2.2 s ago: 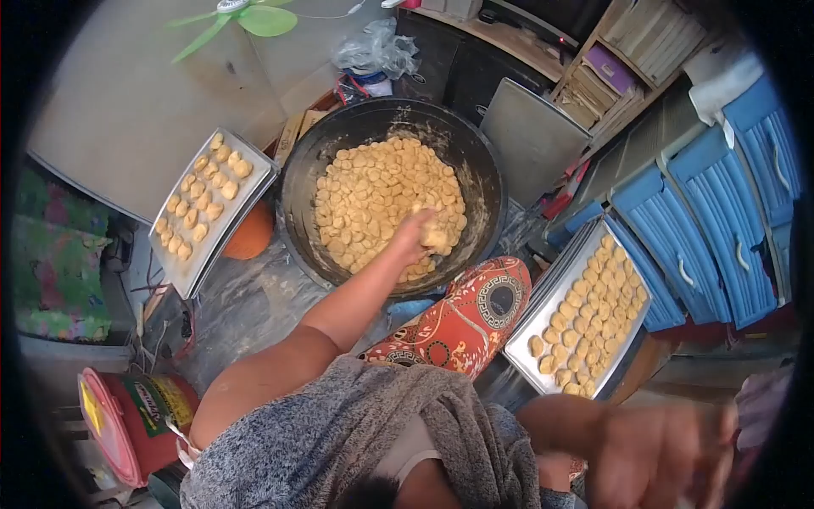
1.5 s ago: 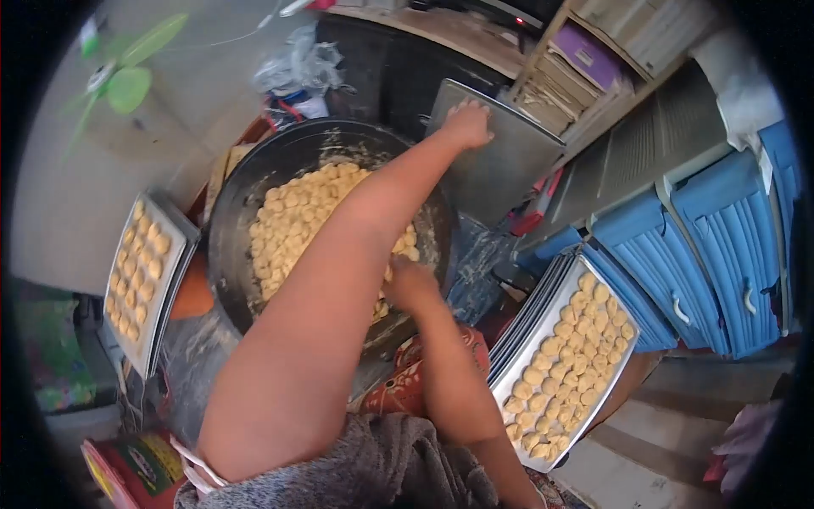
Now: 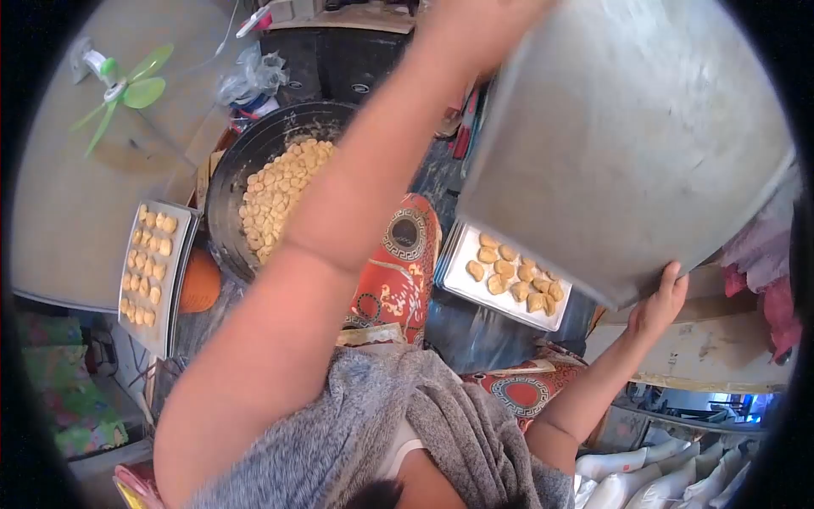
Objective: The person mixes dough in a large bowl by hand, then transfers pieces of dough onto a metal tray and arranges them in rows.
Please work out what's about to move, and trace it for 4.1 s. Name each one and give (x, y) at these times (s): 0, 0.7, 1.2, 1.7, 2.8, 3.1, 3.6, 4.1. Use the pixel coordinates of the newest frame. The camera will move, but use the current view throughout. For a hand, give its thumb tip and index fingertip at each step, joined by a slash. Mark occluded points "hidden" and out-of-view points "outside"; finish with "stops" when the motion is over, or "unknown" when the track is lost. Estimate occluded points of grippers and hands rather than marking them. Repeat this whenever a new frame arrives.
metal baking tray: (626, 146) (521, 223) (518, 221) (518, 219) (539, 204) stops
left hand: outside (484, 219)/(465, 214) (485, 221)/(466, 211) (489, 237)/(487, 203) (344, 175)/(331, 165) (352, 177)/(341, 163) (363, 193)/(355, 176) (374, 206)/(365, 195)
right hand: (677, 262)/(673, 248) (573, 272)/(582, 272) (590, 248)/(611, 241) (515, 209)/(543, 204) (362, 189)/(380, 189) (363, 191)/(377, 191) (371, 187)/(376, 196) (375, 193)/(368, 201)

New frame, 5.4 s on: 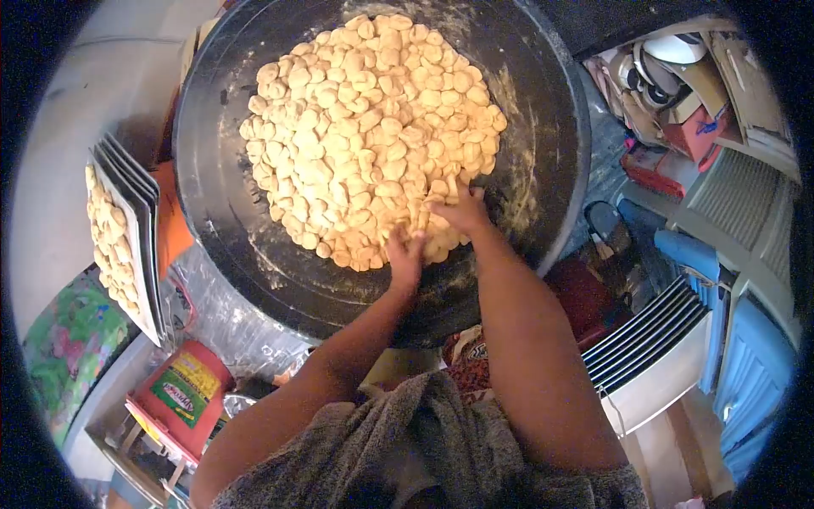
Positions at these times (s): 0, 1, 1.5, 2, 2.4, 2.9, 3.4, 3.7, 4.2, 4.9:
handful of dough pieces: (426, 223) (425, 220) (506, 380) (616, 424) (595, 421) stops
yellow dough piece: hidden hidden hidden hidden (681, 369) (694, 355) stops
yellow dough piece: hidden hidden hidden hidden (668, 420) (696, 387) (693, 377) (694, 383) stops
left hand: (419, 233)/(403, 223) (427, 248)/(413, 225) (501, 482)/(464, 423) (605, 446)/(634, 425) (670, 372)/(693, 355) (690, 349)/(705, 338) (687, 355)/(703, 344) (674, 364)/(694, 360) (678, 374)/(696, 367) (635, 397)/(643, 390)
right hand: (425, 208)/(457, 182) (431, 256)/(438, 202) (497, 437)/(569, 395) (594, 438)/(627, 432) (655, 419)/(666, 410) (691, 372)/(710, 360) (679, 377)/(697, 365) (679, 378)/(694, 371) (682, 400)/(687, 395) (684, 380)/(700, 375)

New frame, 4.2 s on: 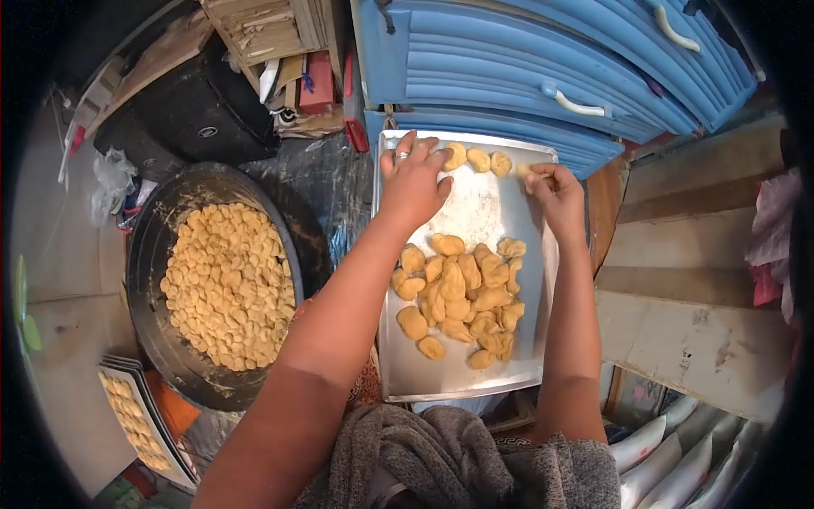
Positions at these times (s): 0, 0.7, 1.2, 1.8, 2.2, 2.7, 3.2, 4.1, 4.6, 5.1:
yellow dough piece: (448, 243) (454, 232) (435, 194) (418, 178) (417, 179) stops
yellow dough piece: hidden hidden hidden hidden (495, 189) (479, 184) stops
yellow dough piece: hidden hidden hidden hidden hidden (516, 245) (510, 187) stops
left hand: (446, 181)/(448, 154) (443, 241)/(450, 229) (426, 202)/(433, 193) (417, 188)/(411, 174) (453, 210)/(462, 195) (463, 187)/(468, 176) (474, 214)/(484, 201) (420, 195)/(413, 181) (401, 197)/(402, 186) (415, 196)/(406, 179)
right hand: (527, 181)/(528, 173) (496, 173)/(499, 148) (480, 246)/(483, 218) (470, 205)/(475, 187) (493, 199)/(498, 187) (511, 253)/(517, 240) (526, 174)/(524, 150) (539, 191)/(548, 183) (519, 193)/(533, 172) (503, 173)/(507, 153)

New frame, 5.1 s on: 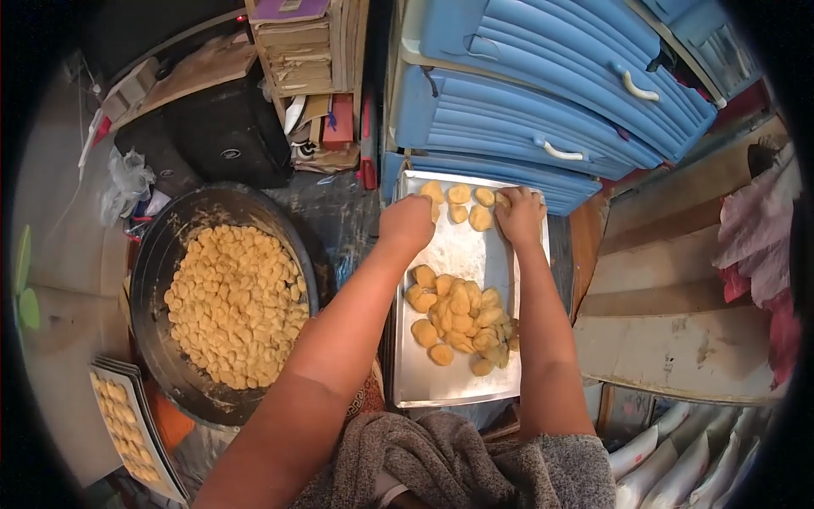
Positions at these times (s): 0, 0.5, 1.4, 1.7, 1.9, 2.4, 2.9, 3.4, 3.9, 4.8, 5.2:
yellow dough piece: hidden hidden (474, 262) (477, 242) (478, 242) (492, 238) stops
left hand: (430, 225)/(423, 211) (419, 287)/(424, 272) (451, 249)/(460, 238) (450, 240)/(458, 237) (450, 243)/(459, 231) (475, 242)/(480, 237) (466, 228)/(467, 215) (430, 241)/(434, 226) (431, 235)/(437, 224) (455, 243)/(462, 243) (453, 251)/(462, 241)
right hand: (499, 209)/(503, 193) (451, 298)/(449, 280) (481, 258)/(479, 255) (478, 244)/(485, 235) (484, 245)/(495, 233) (470, 275)/(479, 266) (472, 263)/(485, 256) (502, 242)/(504, 233) (530, 246)/(533, 241) (492, 252)/(496, 229) (489, 252)/(490, 231)

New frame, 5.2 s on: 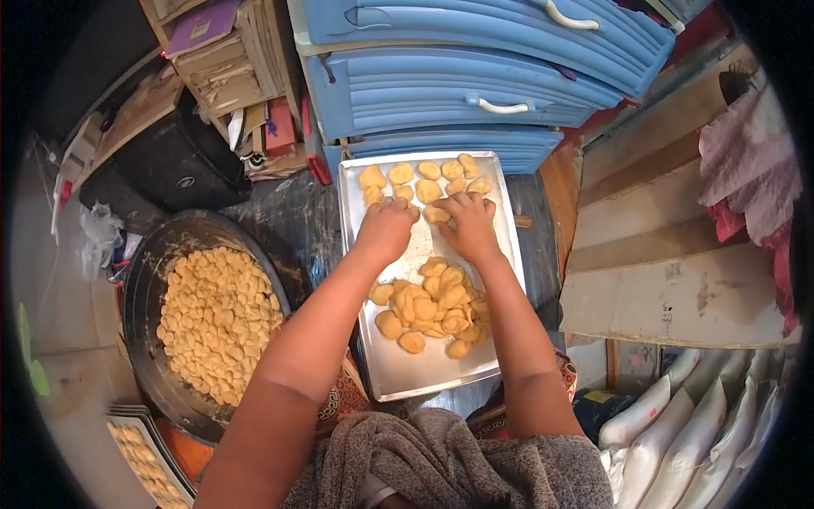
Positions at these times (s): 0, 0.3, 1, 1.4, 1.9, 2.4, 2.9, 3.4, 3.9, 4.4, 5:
left hand: (404, 234)/(411, 221) (402, 226)/(410, 222) (376, 304)/(377, 279) (397, 266)/(392, 255) (378, 249)/(374, 236) (385, 251)/(382, 235) (403, 246)/(400, 233) (414, 239)/(413, 230) (396, 314)/(393, 296) (394, 303)/(398, 285) (380, 271)/(376, 257)
right hand: (443, 227)/(439, 205) (444, 232)/(450, 213) (420, 249)/(423, 236) (402, 271)/(400, 248) (458, 226)/(461, 220) (438, 237)/(442, 226) (471, 246)/(472, 241) (489, 230)/(492, 223) (461, 244)/(468, 226) (454, 236)/(464, 225) (420, 259)/(420, 245)

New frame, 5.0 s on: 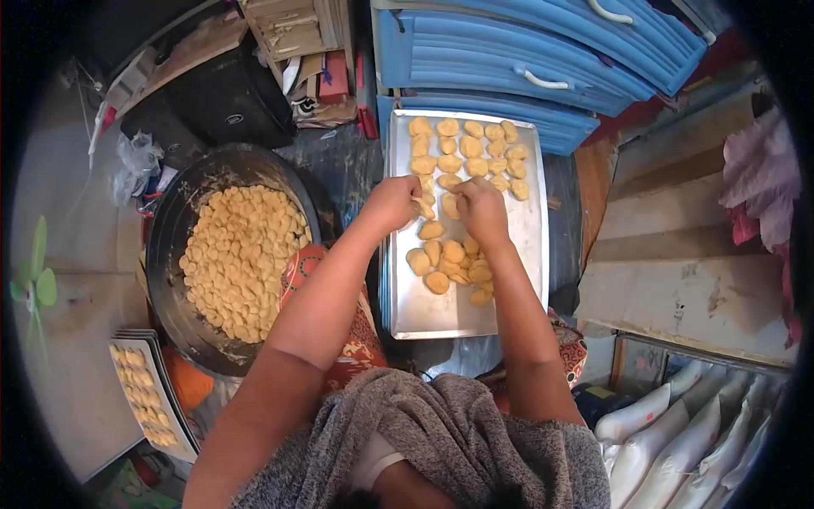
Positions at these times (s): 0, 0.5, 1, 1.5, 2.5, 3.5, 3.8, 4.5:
left hand: (419, 208)/(417, 195) (416, 188)/(413, 181) (420, 206)/(413, 202) (448, 213)/(448, 201) (451, 213)/(457, 206) (446, 218)/(449, 212) (430, 229)/(430, 229) (438, 230)/(434, 229)
right hand: (457, 203)/(458, 191) (432, 216)/(433, 202) (464, 205)/(464, 195) (456, 214)/(457, 195) (502, 202)/(507, 196) (532, 211)/(531, 199) (532, 202)/(533, 190) (506, 147)/(510, 141)

